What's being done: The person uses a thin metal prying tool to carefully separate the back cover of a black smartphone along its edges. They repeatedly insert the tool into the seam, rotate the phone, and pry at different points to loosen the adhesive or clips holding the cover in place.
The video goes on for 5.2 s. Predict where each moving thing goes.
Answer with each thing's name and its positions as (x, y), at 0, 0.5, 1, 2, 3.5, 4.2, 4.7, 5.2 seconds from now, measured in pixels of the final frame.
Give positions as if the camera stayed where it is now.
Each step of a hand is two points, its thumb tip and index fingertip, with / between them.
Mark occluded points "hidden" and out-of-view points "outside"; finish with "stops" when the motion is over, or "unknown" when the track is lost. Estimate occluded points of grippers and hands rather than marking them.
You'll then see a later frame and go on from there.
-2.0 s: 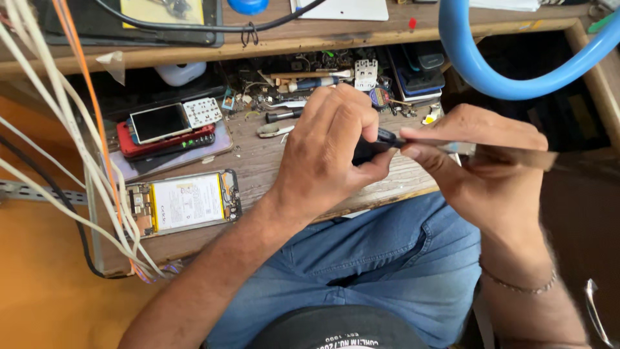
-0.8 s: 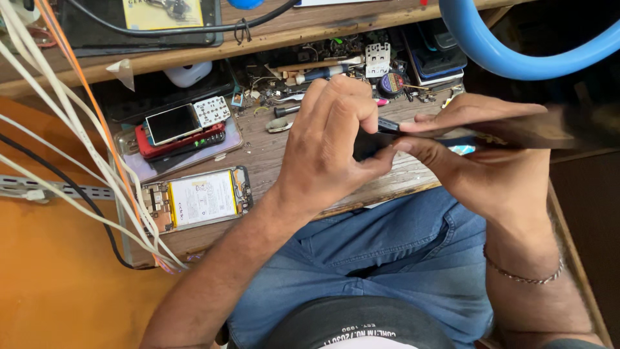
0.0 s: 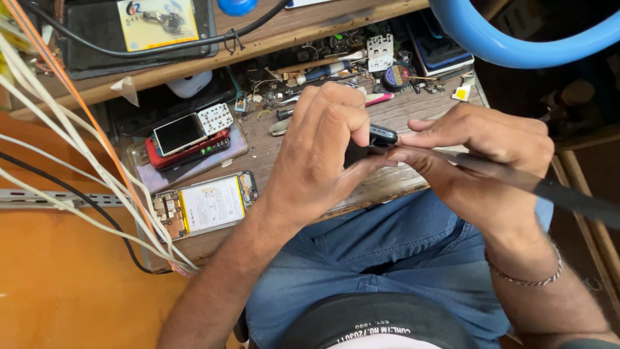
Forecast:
black plastic sheet with gold lettering: (509, 176) (493, 150) (487, 157) (502, 160) (496, 234) (468, 205) (493, 170) (482, 166)
left hand: (391, 160)/(359, 134) (394, 165)/(359, 136) (390, 162)/(358, 135) (394, 139)/(367, 126) (393, 159)/(364, 141) (381, 162)/(365, 131) (380, 164)/(368, 124) (377, 168)/(369, 119)
right hand: (396, 148)/(419, 135) (418, 135)/(443, 122) (403, 146)/(417, 138) (391, 158)/(402, 144) (422, 179)/(425, 157) (395, 168)/(396, 155) (411, 155)/(419, 146) (403, 154)/(411, 147)

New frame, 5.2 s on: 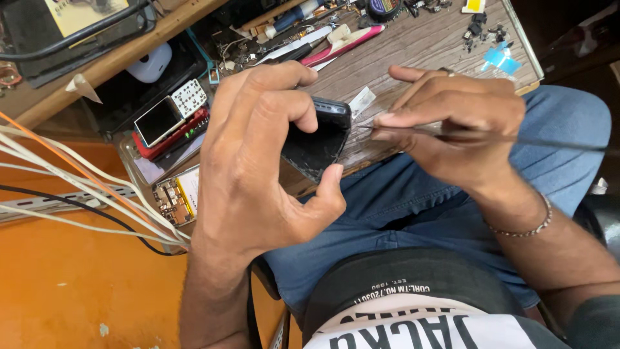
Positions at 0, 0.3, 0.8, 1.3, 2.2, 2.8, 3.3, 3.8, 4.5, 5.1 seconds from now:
black smartphone: (318, 139) (317, 137) (316, 139) (310, 147) (317, 145) (317, 146) (317, 147) (313, 158) (308, 156) (309, 141)
black plastic sheet with gold lettering: (484, 138) (485, 119) (482, 130) (463, 135) (439, 200) (470, 100) (465, 135) (449, 130) (443, 145) (467, 94)
left hand: (337, 167)/(306, 117) (335, 168)/(305, 118) (339, 167)/(301, 124) (335, 175)/(294, 134) (340, 170)/(300, 129) (339, 171)/(301, 129) (338, 171)/(301, 129) (331, 178)/(292, 142) (331, 173)/(293, 133) (333, 166)/(288, 131)
right hand: (384, 128)/(389, 122) (379, 123)/(388, 114) (370, 135)/(378, 119) (362, 143)/(362, 128) (377, 165)/(366, 140) (373, 134)/(368, 122) (367, 137)/(364, 124) (363, 143)/(362, 129) (360, 141)/(359, 128) (362, 123)/(364, 113)

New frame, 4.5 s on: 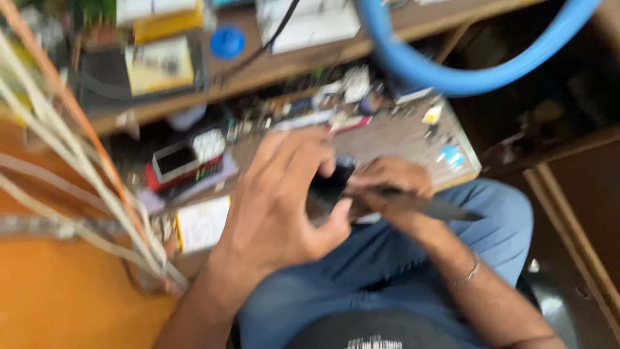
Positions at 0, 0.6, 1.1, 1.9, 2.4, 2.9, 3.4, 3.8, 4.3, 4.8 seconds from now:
black smartphone: (329, 186) (330, 177) (332, 179) (337, 170) (327, 163) (323, 166) (359, 147) (333, 142) (283, 188) (307, 196)
black plastic sheet with gold lettering: (417, 202) (433, 168) (423, 189) (425, 189) (417, 177) (431, 178) (494, 140) (430, 137) (397, 146) (429, 149)
left hand: (342, 203)/(324, 167) (342, 200)/(319, 166) (346, 202)/(327, 162) (339, 195)/(323, 166) (326, 179)/(317, 164) (317, 183)/(295, 135) (309, 174)/(302, 144) (294, 218)/(269, 135) (179, 209)/(266, 158) (208, 187)/(314, 169)
right hand: (354, 193)/(355, 182) (355, 180)/(358, 173) (351, 183)/(356, 177) (354, 186)/(360, 178) (362, 180)/(375, 170) (359, 171)/(371, 156) (428, 141)/(440, 128) (400, 136)/(394, 128) (363, 174)/(356, 162) (372, 179)/(376, 160)

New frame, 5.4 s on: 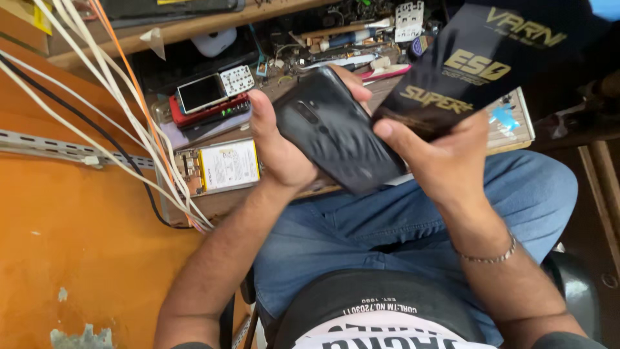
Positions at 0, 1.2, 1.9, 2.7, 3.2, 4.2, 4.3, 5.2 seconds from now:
black smartphone: (334, 130) (334, 118) (331, 129) (332, 89) (326, 97) (298, 104) (277, 103) (320, 121)
black plastic sheet with gold lettering: (477, 68) (474, 106) (454, 53) (469, 99) (448, 98) (475, 51) (438, 64) (250, 162)
left hand: (242, 96)/(354, 108) (276, 92)/(345, 103) (261, 80)/(336, 103) (375, 124)/(275, 32) (361, 132)/(281, 33) (326, 136)/(254, 24) (308, 142)/(230, 18) (340, 146)/(283, 55)
right hand: (379, 127)/(390, 109) (365, 114)/(381, 108) (361, 116)/(367, 110) (369, 112)/(382, 102) (361, 113)/(380, 93) (437, 108)/(458, 96) (441, 120)/(467, 105) (375, 127)/(372, 105)

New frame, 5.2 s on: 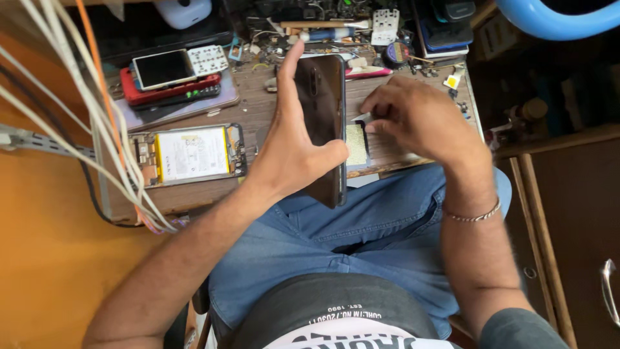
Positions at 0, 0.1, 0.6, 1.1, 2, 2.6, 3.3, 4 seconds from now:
black smartphone: (324, 118) (322, 119) (309, 110) (306, 105) (309, 107) (311, 102) (314, 100) (325, 104)
small thin metal blade: (362, 118) (360, 119) (383, 76) (329, 91) (332, 98) (339, 96) (348, 96) (360, 76)
left hand: (340, 145)/(293, 46) (340, 144)/(291, 45) (336, 127)/(254, 43) (358, 119)/(248, 54) (360, 121)/(250, 55) (356, 124)/(258, 52) (359, 125)/(261, 46) (361, 137)/(274, 48)
right hand: (369, 130)/(368, 109) (368, 128)/(371, 109) (386, 89)/(393, 77) (343, 103)/(351, 96) (345, 104)/(355, 107) (352, 106)/(361, 103) (359, 107)/(368, 103) (375, 97)/(389, 84)

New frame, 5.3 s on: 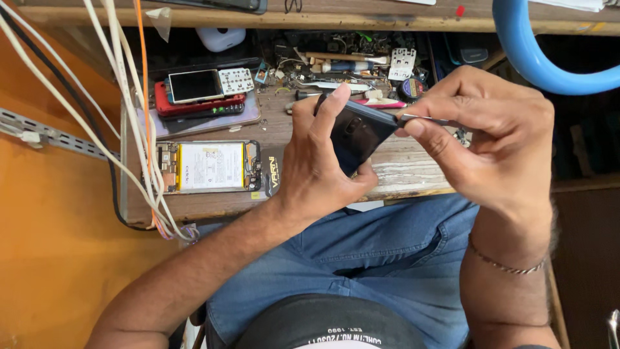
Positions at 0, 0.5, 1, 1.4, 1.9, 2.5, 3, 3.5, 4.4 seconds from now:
black smartphone: (360, 132) (359, 140) (368, 140) (369, 141) (385, 133) (381, 137) (381, 135) (382, 132) (391, 129)
small thin metal blade: (415, 118) (399, 131) (396, 132) (398, 133) (404, 128) (398, 139) stops
left hand: (365, 160)/(337, 90) (376, 152)/(362, 112) (381, 142)/(382, 119) (382, 142)/(383, 121) (381, 144)/(387, 114) (384, 145)/(392, 113) (385, 143)/(391, 117) (384, 140)/(389, 117) (393, 142)/(400, 114)
right hand: (408, 121)/(410, 106) (409, 130)/(406, 114) (406, 131)/(406, 118) (408, 131)/(405, 121) (410, 130)/(419, 115) (395, 144)/(396, 125) (459, 192)/(465, 170) (437, 177)/(440, 159) (405, 164)/(408, 148)

